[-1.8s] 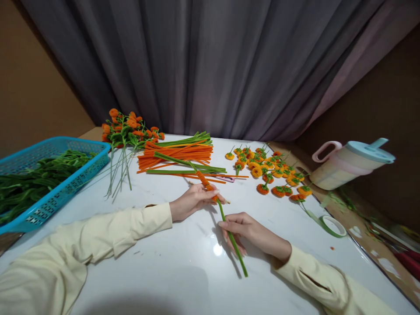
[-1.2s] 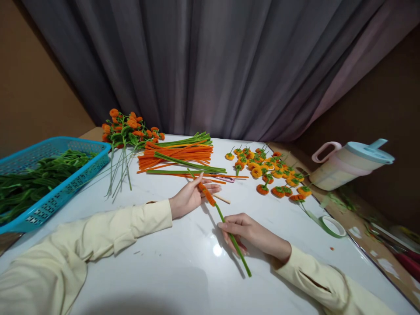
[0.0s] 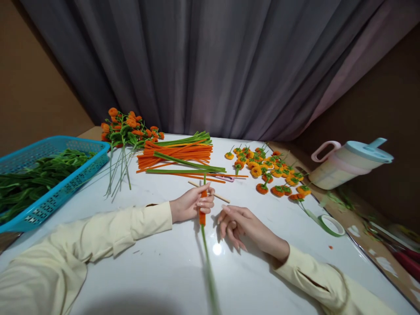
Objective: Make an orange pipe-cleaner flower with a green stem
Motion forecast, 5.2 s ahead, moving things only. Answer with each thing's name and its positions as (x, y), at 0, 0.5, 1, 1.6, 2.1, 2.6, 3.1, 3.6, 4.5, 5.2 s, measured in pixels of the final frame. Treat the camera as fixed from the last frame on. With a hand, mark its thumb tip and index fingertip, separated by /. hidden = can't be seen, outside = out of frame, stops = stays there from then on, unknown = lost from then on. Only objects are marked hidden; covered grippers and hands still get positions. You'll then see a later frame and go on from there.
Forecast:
orange pipe-cleaner coil: (203, 208) (214, 214) (214, 212) (212, 217) (211, 217) (210, 211) (203, 194) (200, 200) (201, 199) (194, 186)
green pipe-cleaner stem: (207, 258) (188, 248) (193, 234) (230, 196) (231, 196) (233, 195) (219, 199) (221, 200) (220, 197) (211, 188)
left hand: (211, 182)/(212, 192) (225, 203)/(221, 218) (225, 205)/(222, 213) (224, 200)/(223, 210) (225, 200)/(222, 207) (223, 202)/(223, 210) (216, 184)/(208, 194) (218, 194)/(217, 206) (220, 192)/(211, 205) (205, 182)/(194, 186)
right hand: (222, 205)/(220, 223) (229, 196)/(224, 215) (238, 186)/(240, 205) (250, 179)/(246, 184) (254, 178)/(249, 184) (256, 179)/(250, 182) (218, 232)/(211, 227) (218, 239)/(223, 242) (218, 223)/(218, 233) (204, 214)/(209, 222)

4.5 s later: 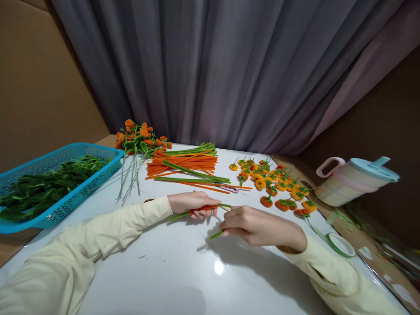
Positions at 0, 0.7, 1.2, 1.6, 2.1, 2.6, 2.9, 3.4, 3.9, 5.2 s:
orange pipe-cleaner coil: (207, 208) (200, 194) (204, 200) (199, 189) (196, 195) (198, 195) (209, 193) (198, 210) (198, 212) (200, 215)
green pipe-cleaner stem: (225, 207) (216, 198) (225, 204) (216, 195) (212, 196) (213, 197) (227, 192) (220, 203) (228, 207) (224, 207)
left hand: (226, 202)/(216, 215) (210, 191)/(200, 195) (217, 200)/(201, 202) (208, 185)/(199, 191) (203, 185)/(196, 192) (203, 183)/(198, 193) (208, 181)/(209, 191) (219, 195)/(215, 198) (221, 205)/(213, 218) (223, 203)/(214, 212)
right hand: (223, 232)/(222, 243) (209, 223)/(213, 232) (240, 236)/(247, 247) (208, 225)/(211, 233) (205, 220)/(209, 230) (207, 220)/(210, 231) (212, 215)/(213, 225) (210, 225)/(210, 230) (252, 188)/(256, 202) (222, 229)/(227, 237)

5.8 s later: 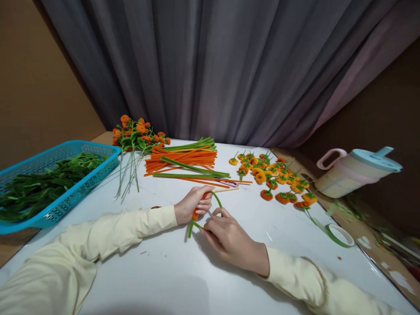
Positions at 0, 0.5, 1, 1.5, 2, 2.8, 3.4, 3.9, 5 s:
orange pipe-cleaner coil: (200, 204) (201, 204) (213, 198) (213, 201) (213, 200) (214, 200) (212, 200) (213, 200) (214, 203)
green pipe-cleaner stem: (218, 200) (217, 200) (228, 189) (230, 194) (231, 194) (230, 196) (227, 193) (227, 195) (229, 198)
left hand: (216, 186)/(206, 197) (211, 184)/(202, 196) (217, 192)/(214, 200) (221, 200)/(215, 208) (219, 198)/(216, 207) (213, 196)/(216, 205) (210, 193)/(215, 203) (211, 193)/(215, 203) (218, 194)/(213, 208)
right hand: (205, 229)/(208, 239) (208, 227)/(211, 239) (224, 217)/(223, 219) (229, 223)/(224, 224) (235, 223)/(226, 225) (231, 217)/(221, 220) (229, 214)/(222, 216) (230, 217)/(221, 220) (222, 219)/(218, 223)

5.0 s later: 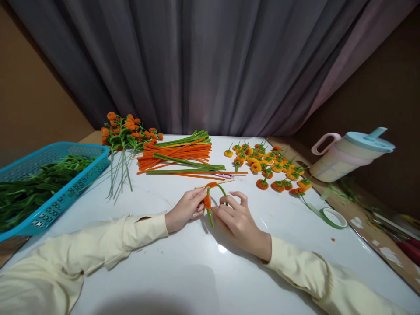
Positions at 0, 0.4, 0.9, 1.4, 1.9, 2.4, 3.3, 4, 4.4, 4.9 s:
orange pipe-cleaner coil: (208, 197) (207, 208) (209, 209) (210, 203) (214, 194) (214, 201) (211, 203) (211, 207) (215, 216) (217, 217)
green pipe-cleaner stem: (222, 191) (216, 226) (213, 225) (216, 214) (216, 203) (215, 206) (200, 207) (198, 210) (212, 235) (216, 237)
left hand: (211, 188)/(207, 201) (217, 193)/(212, 205) (217, 200)/(208, 212) (214, 202)/(203, 212) (212, 203)/(215, 191) (210, 206)/(216, 200) (210, 208)/(212, 200) (211, 214)/(213, 209) (208, 211)/(215, 210) (211, 215)/(216, 212)
right hand: (217, 212)/(213, 216) (221, 203)/(213, 197) (221, 207)/(215, 209) (232, 198)/(227, 205) (226, 202)/(228, 208) (222, 204)/(220, 202) (225, 206)/(216, 202) (226, 208)/(215, 204) stops

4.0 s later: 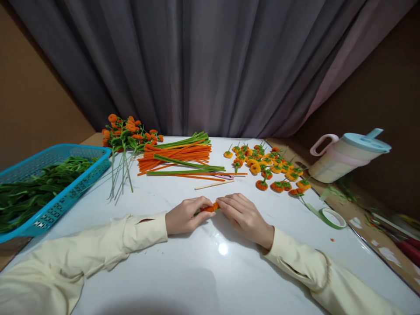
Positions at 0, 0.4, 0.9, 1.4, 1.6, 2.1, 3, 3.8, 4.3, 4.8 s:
orange pipe-cleaner coil: (211, 207) (215, 216) (217, 217) (216, 216) (215, 216) (214, 217) (215, 217) (217, 202) (217, 199) (219, 202)
green pipe-cleaner stem: (199, 211) (213, 236) (216, 237) (216, 236) (213, 236) (212, 236) (214, 236) (219, 215) (219, 211) (217, 211)
left hand: (212, 214)/(213, 209) (209, 212)/(216, 210) (211, 215)/(216, 212) (211, 215)/(216, 212) (210, 214)/(216, 212) (209, 214)/(215, 215) (211, 214)/(216, 214) (213, 204)/(209, 211) (215, 208)/(208, 216) (214, 203)/(205, 212)
right hand: (226, 209)/(215, 205) (227, 210)/(215, 207) (228, 210)/(215, 206) (228, 210)/(215, 206) (228, 209)/(215, 207) (228, 210)/(215, 208) (227, 209)/(215, 207) (229, 201)/(222, 202) (230, 199)/(224, 201) (239, 193)/(229, 194)

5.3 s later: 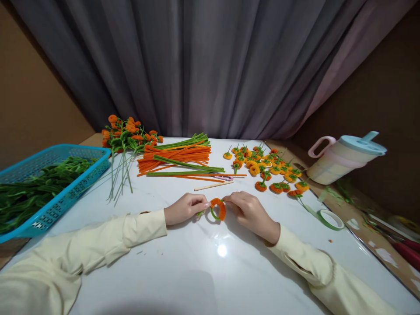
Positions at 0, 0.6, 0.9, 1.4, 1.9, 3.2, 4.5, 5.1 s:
orange pipe-cleaner coil: (219, 207) (215, 208) (217, 206) (212, 207) (211, 203) (213, 206) stops
green pipe-cleaner stem: (215, 216) (229, 230) (239, 231) (232, 230) (226, 229) (224, 233) (232, 234) (231, 235)
left hand: (213, 204)/(203, 213) (213, 204)/(201, 214) (211, 202)/(200, 212) (216, 200)/(213, 205) (215, 203)/(211, 200) (216, 203)/(213, 201) (209, 208)/(214, 205) (208, 207)/(213, 206)
right hand: (230, 201)/(223, 205) (224, 205)/(217, 204) (237, 205)/(228, 208) (228, 205)/(225, 211) (223, 203)/(221, 206) (219, 205)/(215, 200) (222, 204)/(221, 199) (221, 208)/(219, 200)

